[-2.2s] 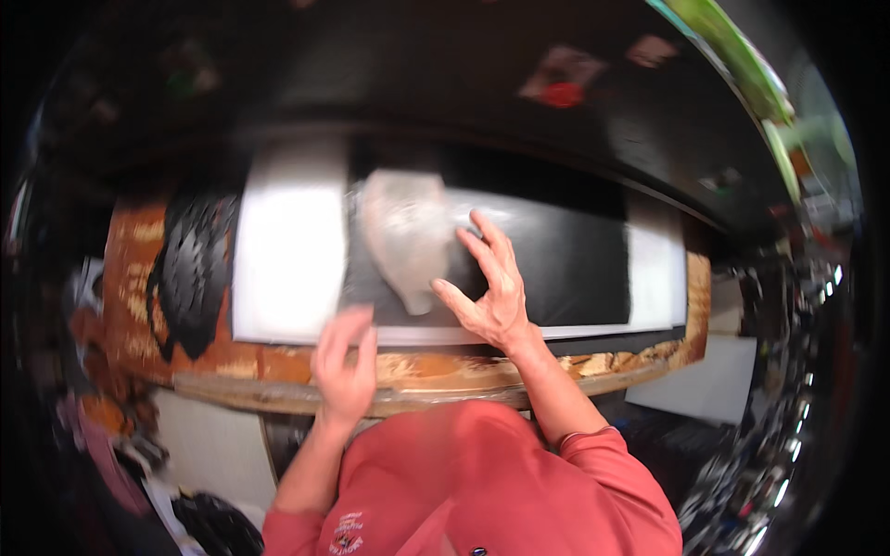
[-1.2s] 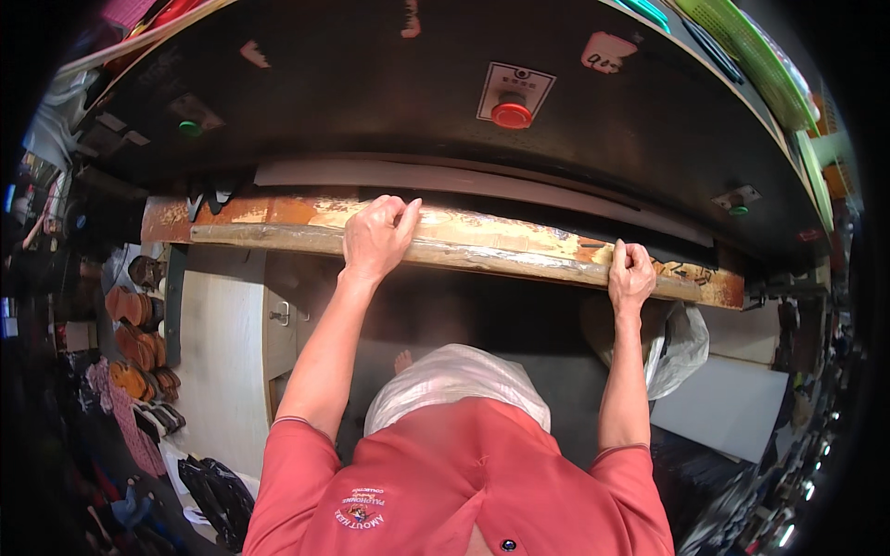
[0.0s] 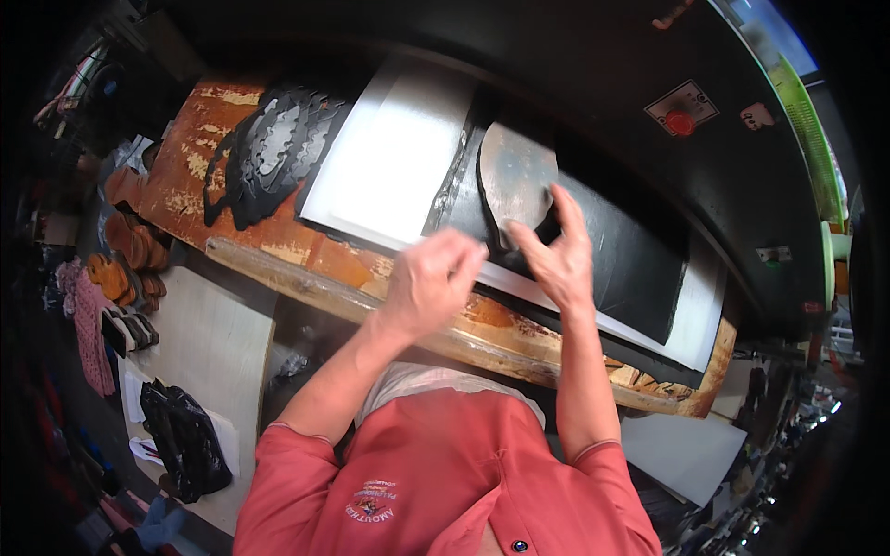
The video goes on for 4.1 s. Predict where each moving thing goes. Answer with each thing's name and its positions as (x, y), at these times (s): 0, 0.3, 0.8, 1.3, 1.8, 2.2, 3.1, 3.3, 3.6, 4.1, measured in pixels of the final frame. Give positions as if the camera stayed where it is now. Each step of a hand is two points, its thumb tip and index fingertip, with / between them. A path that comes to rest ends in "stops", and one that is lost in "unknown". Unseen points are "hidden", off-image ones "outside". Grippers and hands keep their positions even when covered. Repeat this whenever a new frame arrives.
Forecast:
sole-shaped metal cutting die: (517, 178) (514, 135) (539, 135) (607, 149) (623, 169) (586, 170) hidden hidden hidden hidden
worn wooden sliding table: (417, 295) (417, 295) (417, 295) (417, 295) (417, 295) (417, 295) (529, 319) (536, 325) (537, 327) (515, 318)
left hand: (476, 259)/(472, 258) (467, 197)/(472, 168) (496, 180)/(491, 161) (488, 183)/(481, 173) (483, 182)/(479, 147) (480, 177)/(477, 150) (468, 296)/(453, 300) (477, 293)/(454, 295) stops
right hand: (513, 227)/(558, 188) (487, 205)/(528, 154) (529, 193)/(552, 155) (622, 214)/(617, 175) (597, 231)/(631, 193) (553, 237)/(586, 193) (778, 319)/(771, 316) (738, 356)/(729, 355) (645, 350)/(642, 356) (640, 351)/(638, 350)

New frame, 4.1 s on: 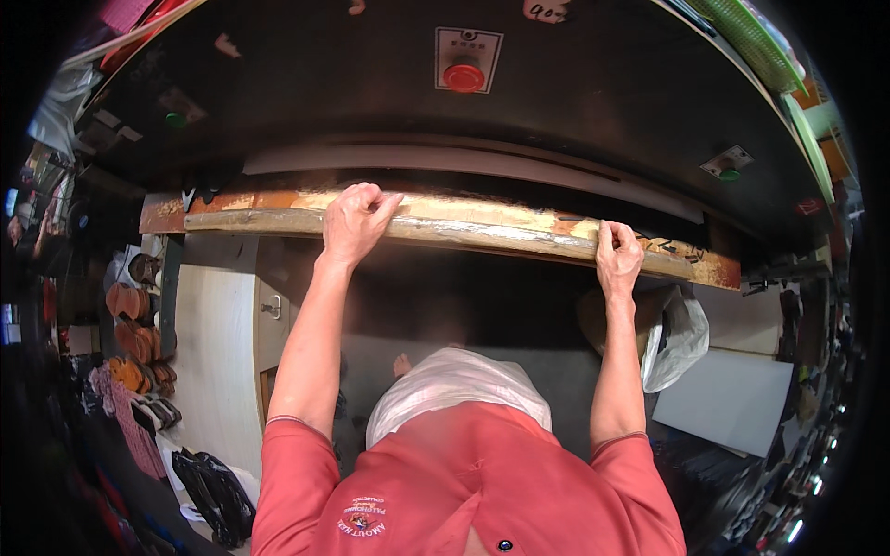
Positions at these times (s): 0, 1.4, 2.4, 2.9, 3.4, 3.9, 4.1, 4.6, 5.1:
sole-shaped metal cutting die: hidden (481, 58) (533, 77) (529, 82) (528, 106) hidden hidden hidden (548, 136)
worn wooden sliding table: (445, 217) (443, 227) (443, 227) (443, 227) (477, 233) (498, 221) (507, 219) (493, 213) (447, 222)
left hand: (398, 199)/(377, 209) (476, 117)/(466, 79) (451, 107)/(444, 69) (446, 115)/(434, 80) (450, 222)/(447, 218) (441, 200)/(435, 199) (446, 192)/(436, 195) (447, 195)/(432, 201) (452, 204)/(444, 212)
right hand: (604, 225)/(603, 227) (494, 76)/(510, 63) (524, 135)/(539, 94) (522, 136)/(540, 94) (512, 137)/(538, 103) (704, 149)/(705, 155) (641, 212)/(642, 221) (616, 222)/(620, 231) (624, 233)/(621, 243)

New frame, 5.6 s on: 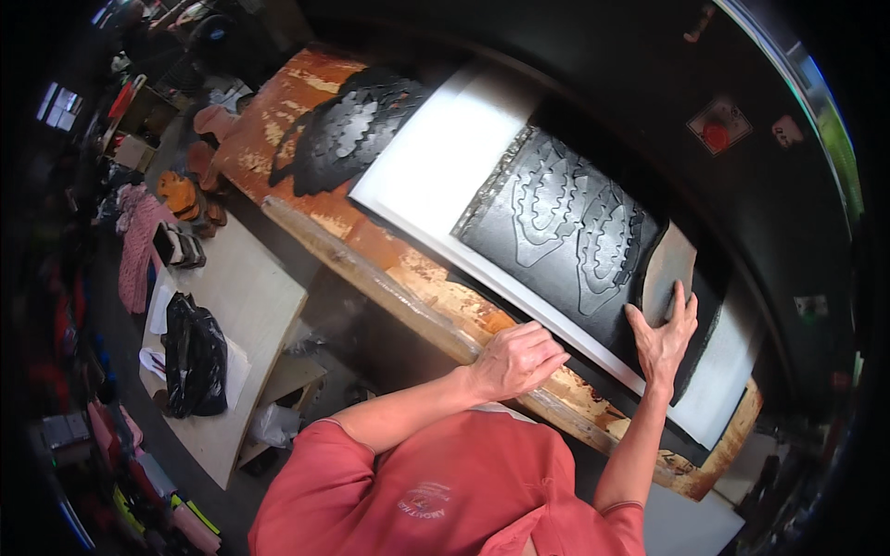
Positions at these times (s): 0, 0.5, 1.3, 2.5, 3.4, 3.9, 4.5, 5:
sole-shaped metal cutting die: (667, 275) (692, 263) (764, 305) (730, 313) (711, 282) (700, 304) (690, 338) hidden
worn wooden sliding table: (438, 295) (438, 295) (438, 295) (438, 295) (438, 295) (438, 295) (566, 383) (577, 404)
left hand: (561, 360)/(554, 356) (628, 302)/(646, 257) (633, 339)/(656, 305) (618, 271)/(635, 251) (631, 283)/(645, 275) (611, 315)/(623, 311) (549, 373)/(545, 376) (562, 363)/(546, 363)
right hand: (632, 313)/(679, 284) (672, 309)/(698, 269) (740, 331)/(768, 305) (748, 345)/(749, 301) (681, 299)/(712, 289) (651, 374)/(697, 350) (706, 364)/(723, 354) (694, 437)/(695, 432)

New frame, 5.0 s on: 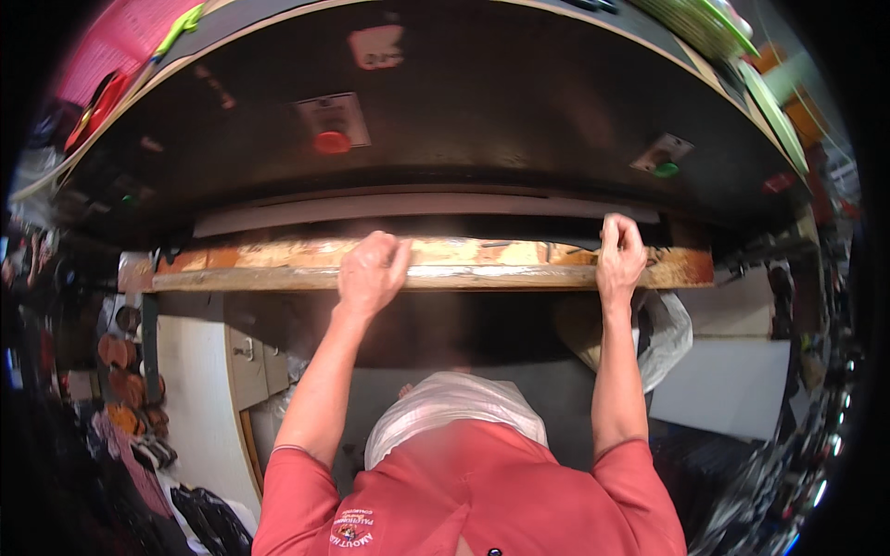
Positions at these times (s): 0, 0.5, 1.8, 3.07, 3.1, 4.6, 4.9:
sole-shaped metal cutting die: hidden hidden (484, 112) (516, 79) (521, 81) hidden (517, 40)
worn wooden sliding table: (431, 257) (365, 253) (416, 299) stops
black notched rubber loop: hidden hidden hidden (464, 87) (466, 86) (508, 68) (523, 63)
black notched rubber scrap: hidden hidden hidden hidden hidden (452, 55) (442, 77)
left hand: (407, 245)/(395, 254) (419, 242)/(408, 249) (436, 228)/(427, 234) (453, 87)/(467, 97) (450, 86)/(466, 93) (463, 69)/(465, 77) (437, 83)/(440, 92)
right hand: (608, 220)/(608, 218) (574, 236)/(575, 248) (480, 140)/(510, 110) (526, 88)/(521, 82) (534, 87)/(526, 83) (529, 39)/(523, 43) (547, 34)/(543, 36)

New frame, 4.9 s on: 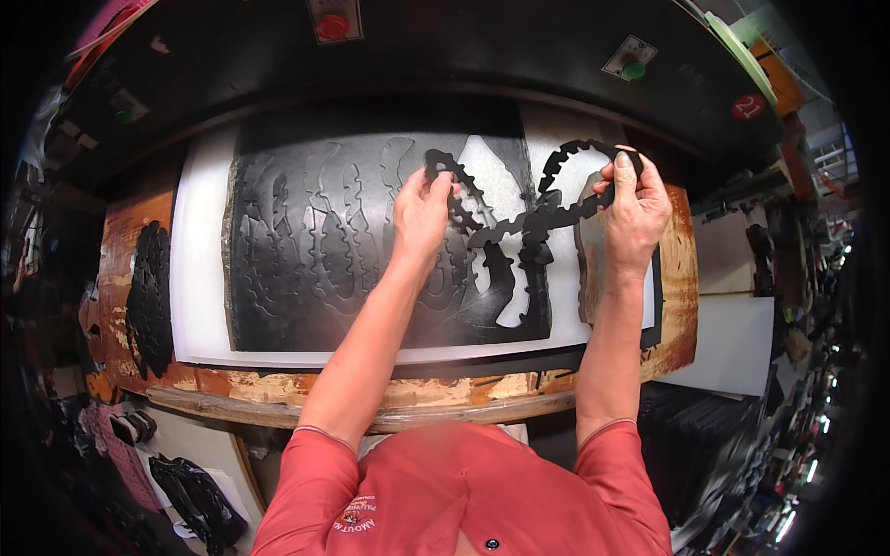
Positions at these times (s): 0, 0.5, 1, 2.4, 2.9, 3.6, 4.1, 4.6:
black notched rubber loop: (573, 188) (558, 207) (488, 243) (394, 245) (437, 222) (414, 241) (419, 259) (436, 150)
left hand: (447, 173)/(447, 171) (522, 207)/(510, 168) (425, 214)/(412, 195) (288, 260)/(244, 209) (345, 265)/(331, 218) (361, 275)/(381, 248) (384, 293)/(405, 290) (314, 304)/(302, 269)
right hand: (622, 156)/(613, 150) (600, 178)/(589, 159) (542, 239)/(527, 214) (487, 184)/(477, 173) (453, 168)/(436, 166) (444, 180)/(436, 189) (443, 198)/(442, 191) (473, 127)/(458, 125)

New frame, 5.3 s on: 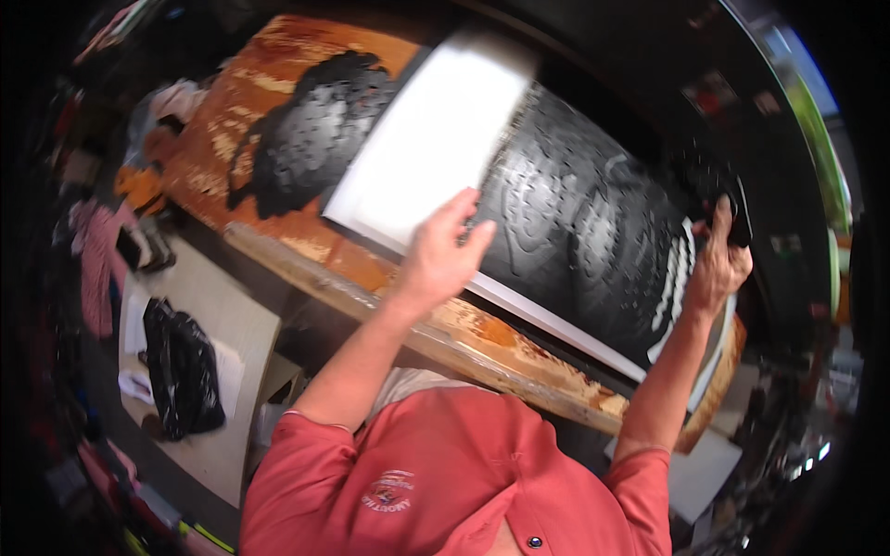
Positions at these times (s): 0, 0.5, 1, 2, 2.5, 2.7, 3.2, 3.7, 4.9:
black rubber sheet: (581, 229) (596, 229) (591, 230) (585, 227) (585, 227) (585, 227) (585, 227) (586, 222) (609, 248)
black notched rubber loop: (713, 192) (568, 194) (563, 201) (572, 192) (573, 194) (571, 187) (570, 185) (573, 183) (659, 194)
left hand: (489, 225)/(472, 191) (492, 224)/(488, 213) (512, 222)/(518, 221) (559, 246)/(544, 211) (556, 245)/(550, 211) (540, 234)/(540, 214) (525, 214)/(528, 218) (531, 220)/(532, 216) (559, 297)/(543, 276)
right hand: (716, 211)/(714, 201) (547, 263)/(539, 221) (529, 244)/(537, 214) (569, 232)/(563, 240) (570, 234)/(558, 232) (554, 232)/(550, 232) (535, 233)/(557, 208) (553, 231)/(556, 214) (670, 231)/(661, 237)

